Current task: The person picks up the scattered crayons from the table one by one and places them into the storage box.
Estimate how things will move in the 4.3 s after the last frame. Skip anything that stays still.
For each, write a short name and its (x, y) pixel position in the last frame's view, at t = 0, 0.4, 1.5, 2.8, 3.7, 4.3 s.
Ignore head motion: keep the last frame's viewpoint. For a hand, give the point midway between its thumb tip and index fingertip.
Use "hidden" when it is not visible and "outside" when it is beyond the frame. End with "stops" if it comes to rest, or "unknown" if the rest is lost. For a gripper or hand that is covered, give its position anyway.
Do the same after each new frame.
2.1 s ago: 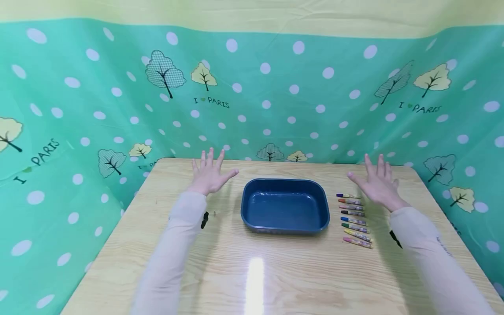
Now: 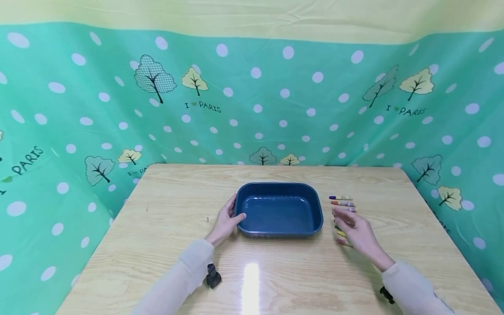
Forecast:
purple crayon: (340, 198) (340, 198) (340, 198) (343, 189) (315, 186) (294, 190)
right hand: (334, 215) (340, 211) (341, 197) (344, 189) (314, 186) (292, 190)

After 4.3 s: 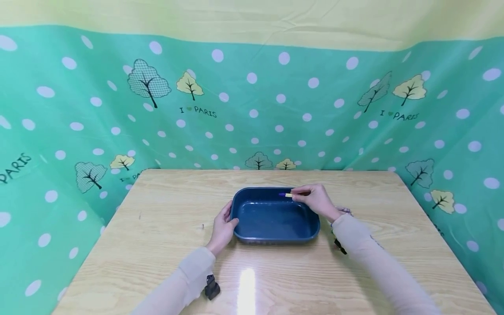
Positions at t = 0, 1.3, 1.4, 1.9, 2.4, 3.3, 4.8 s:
purple crayon: (291, 195) (278, 203) stops
right hand: (289, 195) (276, 203) (276, 202) (276, 201) (276, 194) (331, 194) (336, 203)

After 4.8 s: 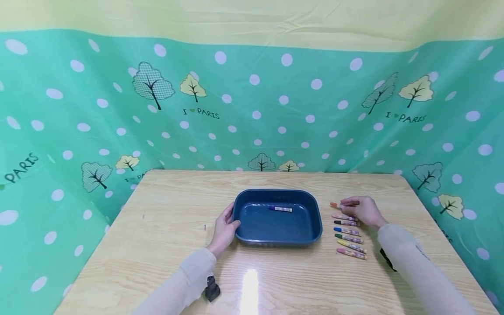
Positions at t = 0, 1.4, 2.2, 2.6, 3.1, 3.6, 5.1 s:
orange crayon: (341, 207) (294, 194) (280, 200) (282, 204) stops
right hand: (339, 206) (292, 194) (277, 201) (279, 205) (277, 202) (276, 200) (343, 204)

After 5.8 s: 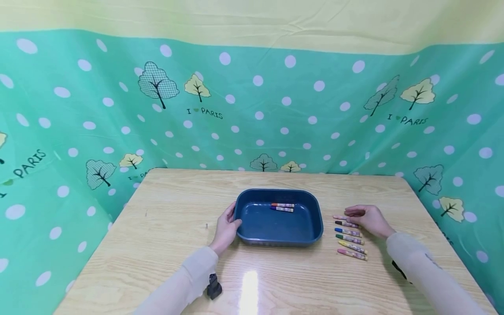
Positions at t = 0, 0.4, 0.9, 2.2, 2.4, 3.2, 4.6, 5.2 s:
pale pink crayon: (345, 218) (344, 217) (344, 209) (285, 200) (280, 203) (281, 212) stops
right hand: (345, 216) (345, 218) (346, 209) (285, 201) (280, 203) (279, 203) (326, 201) (347, 216)

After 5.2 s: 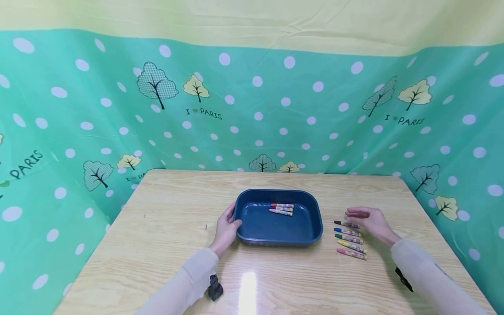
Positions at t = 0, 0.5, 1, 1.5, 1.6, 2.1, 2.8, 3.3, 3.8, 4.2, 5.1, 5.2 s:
black crayon: (346, 224) (346, 223) (345, 220) (338, 203) (334, 201) (310, 199) (288, 203) (280, 209) (280, 221) stops
right hand: (346, 216) (346, 223) (346, 221) (340, 203) (335, 201) (310, 198) (287, 203) (277, 209) (277, 210) (277, 208) (295, 196) (302, 195)

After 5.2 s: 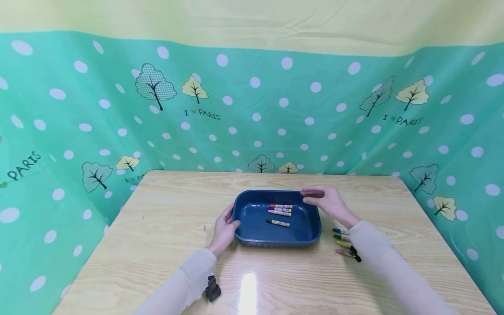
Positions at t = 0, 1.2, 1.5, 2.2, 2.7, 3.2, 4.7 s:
blue crayon: (343, 231) (344, 231) (344, 230) (322, 204) (288, 204) (279, 211) (280, 220)
right hand: (301, 196) (344, 230) (344, 231) (323, 205) (287, 205) (276, 212) (302, 200)

